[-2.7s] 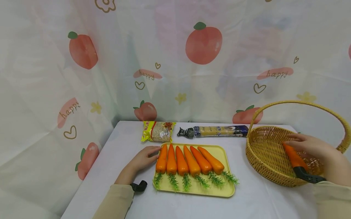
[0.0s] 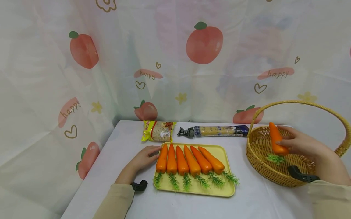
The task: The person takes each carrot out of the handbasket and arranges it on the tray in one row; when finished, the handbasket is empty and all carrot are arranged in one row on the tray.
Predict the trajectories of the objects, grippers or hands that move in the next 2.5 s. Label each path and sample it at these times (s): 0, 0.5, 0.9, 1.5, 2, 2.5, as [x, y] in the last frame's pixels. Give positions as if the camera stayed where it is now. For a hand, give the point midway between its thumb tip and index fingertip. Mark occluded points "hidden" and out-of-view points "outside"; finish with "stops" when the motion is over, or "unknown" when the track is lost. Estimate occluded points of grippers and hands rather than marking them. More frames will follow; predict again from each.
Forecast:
orange carrot with green leaves: [278, 141] [267, 142] [262, 147] [238, 149] [225, 155] [222, 157]
right hand: [282, 134] [270, 134] [264, 137] [240, 142] [226, 150] [224, 153]

